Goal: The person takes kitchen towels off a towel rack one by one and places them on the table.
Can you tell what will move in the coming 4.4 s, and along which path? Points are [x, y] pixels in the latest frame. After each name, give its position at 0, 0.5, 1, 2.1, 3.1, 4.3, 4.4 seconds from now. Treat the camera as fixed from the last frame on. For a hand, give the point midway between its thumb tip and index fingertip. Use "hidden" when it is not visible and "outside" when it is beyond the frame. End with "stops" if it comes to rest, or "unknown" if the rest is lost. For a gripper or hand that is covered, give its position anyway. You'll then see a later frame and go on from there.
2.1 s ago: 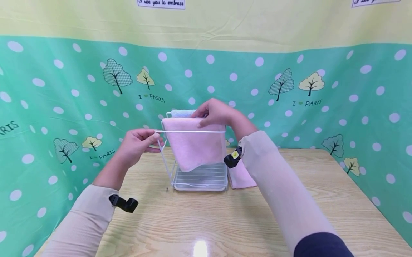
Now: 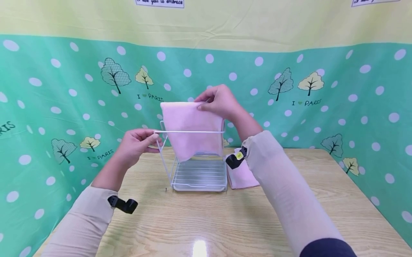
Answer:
pink towel: [193, 129] [194, 125] [197, 123] [200, 112] [209, 100] [239, 88] [242, 87]
right hand: [194, 104] [199, 101] [205, 100] [218, 93] [233, 78] [264, 59] [267, 59]

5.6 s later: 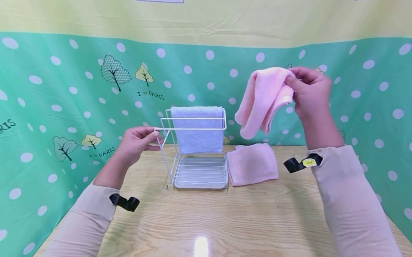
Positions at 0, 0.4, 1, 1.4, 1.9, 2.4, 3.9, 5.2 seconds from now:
pink towel: [264, 99] [268, 112] [270, 126] [272, 133] [272, 138] [265, 138] [270, 147] [291, 155]
right hand: [287, 69] [288, 84] [289, 102] [290, 111] [289, 118] [283, 118] [288, 131] [310, 144]

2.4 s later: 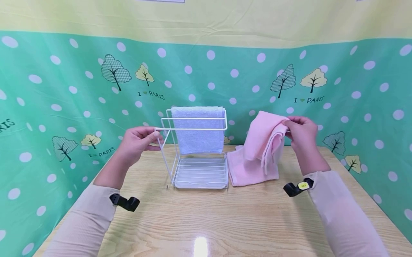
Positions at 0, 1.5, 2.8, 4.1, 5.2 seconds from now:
pink towel: [266, 138] [272, 150] [293, 159] [304, 170] [299, 168]
right hand: [284, 118] [289, 132] [310, 144] [320, 167] [304, 172]

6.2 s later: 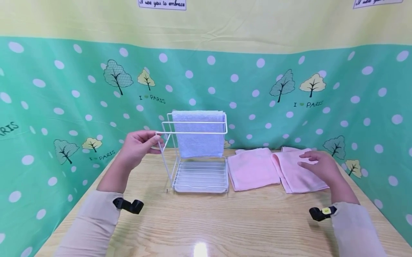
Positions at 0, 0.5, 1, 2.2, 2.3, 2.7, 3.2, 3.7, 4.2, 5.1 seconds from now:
right hand: [298, 161] [290, 157] [280, 150] [251, 129] [249, 128] [242, 125] [236, 122] [230, 120] [225, 117] [215, 113]

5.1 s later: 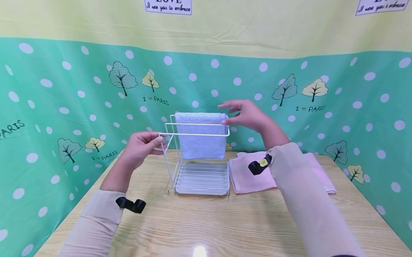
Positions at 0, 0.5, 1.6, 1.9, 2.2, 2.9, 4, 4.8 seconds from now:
light blue towel: [202, 136] [202, 136] [202, 136] [202, 135] [202, 135] [204, 126] [206, 116] [212, 113]
right hand: [218, 115] [213, 114] [203, 115] [203, 116] [203, 116] [207, 104] [220, 96] [228, 94]

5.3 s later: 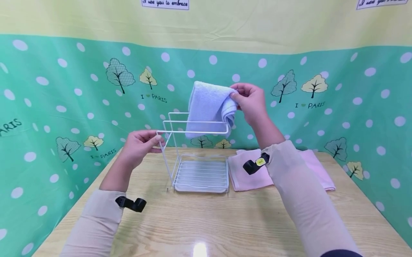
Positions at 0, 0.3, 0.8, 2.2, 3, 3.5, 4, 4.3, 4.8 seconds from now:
light blue towel: [210, 109] [211, 108] [216, 104] [245, 90] [267, 99] [274, 113] [274, 131] [271, 143] [264, 166]
right hand: [228, 90] [231, 89] [237, 87] [274, 73] [297, 80] [303, 92] [300, 112] [296, 125] [287, 149]

